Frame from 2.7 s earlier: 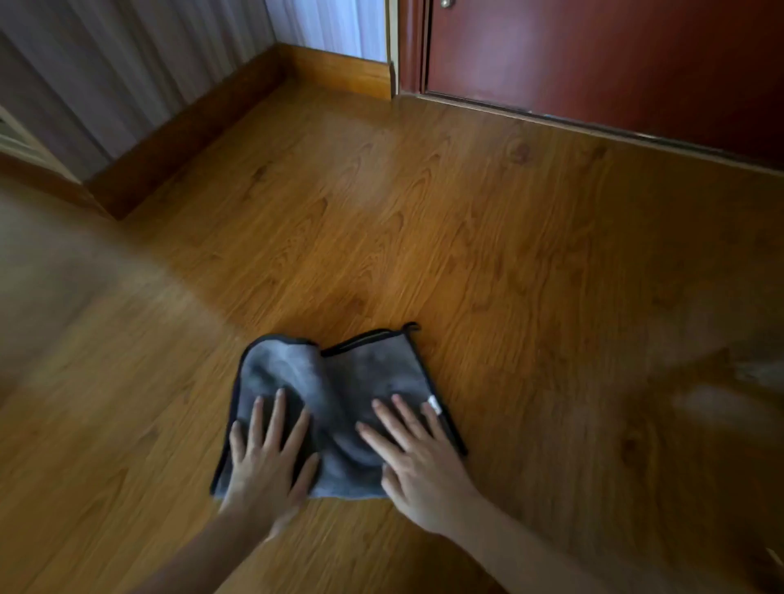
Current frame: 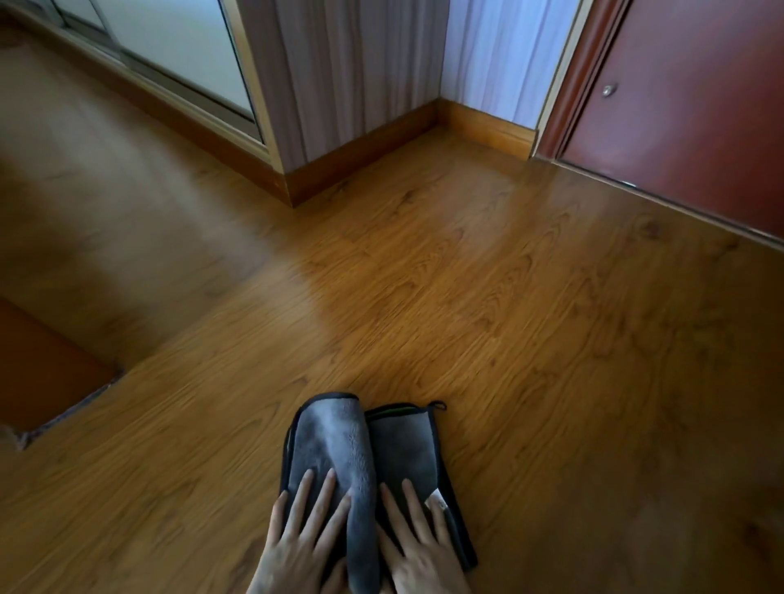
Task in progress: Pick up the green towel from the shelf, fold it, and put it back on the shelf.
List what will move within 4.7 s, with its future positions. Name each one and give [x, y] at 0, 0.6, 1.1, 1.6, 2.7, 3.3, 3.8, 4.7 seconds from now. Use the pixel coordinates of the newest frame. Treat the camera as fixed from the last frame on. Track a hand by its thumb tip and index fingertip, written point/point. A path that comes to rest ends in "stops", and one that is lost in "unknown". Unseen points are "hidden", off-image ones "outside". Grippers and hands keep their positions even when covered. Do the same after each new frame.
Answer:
grey and green towel with black trim: [365, 490] [205, 427] [172, 570] [350, 435] [323, 406] [315, 406] [269, 408] [266, 418]
left hand: [343, 521]/[346, 472] [164, 501]/[141, 450] outside/[128, 590] [316, 475]/[309, 438] [305, 442]/[288, 393] [350, 419]/[351, 393] [253, 388]/[245, 370] [219, 443]/[195, 398]
right hand: [370, 569]/[363, 518] [237, 467]/[219, 423] outside [380, 500]/[370, 460] [432, 404]/[440, 370] [404, 396]/[406, 394] [221, 451]/[222, 430] [307, 440]/[318, 436]

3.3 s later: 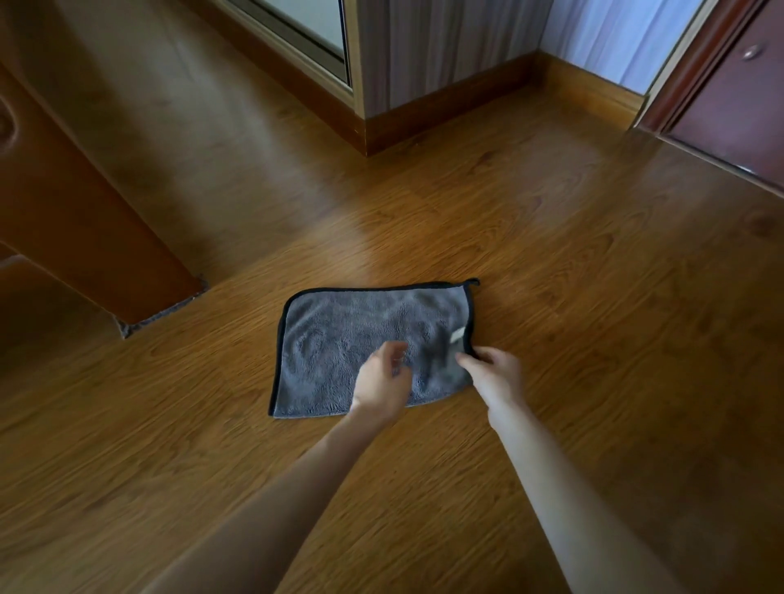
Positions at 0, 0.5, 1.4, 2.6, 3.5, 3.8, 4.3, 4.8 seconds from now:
grey and green towel with black trim: [371, 347] [333, 338] [325, 350] [566, 170] hidden hidden hidden hidden
left hand: [403, 364]/[406, 341] [320, 319]/[314, 301] [283, 363]/[266, 320] [485, 128]/[487, 116] unknown
right hand: [458, 352]/[459, 351] [290, 367]/[292, 349] [360, 375]/[369, 374] [682, 130]/[673, 123] unknown

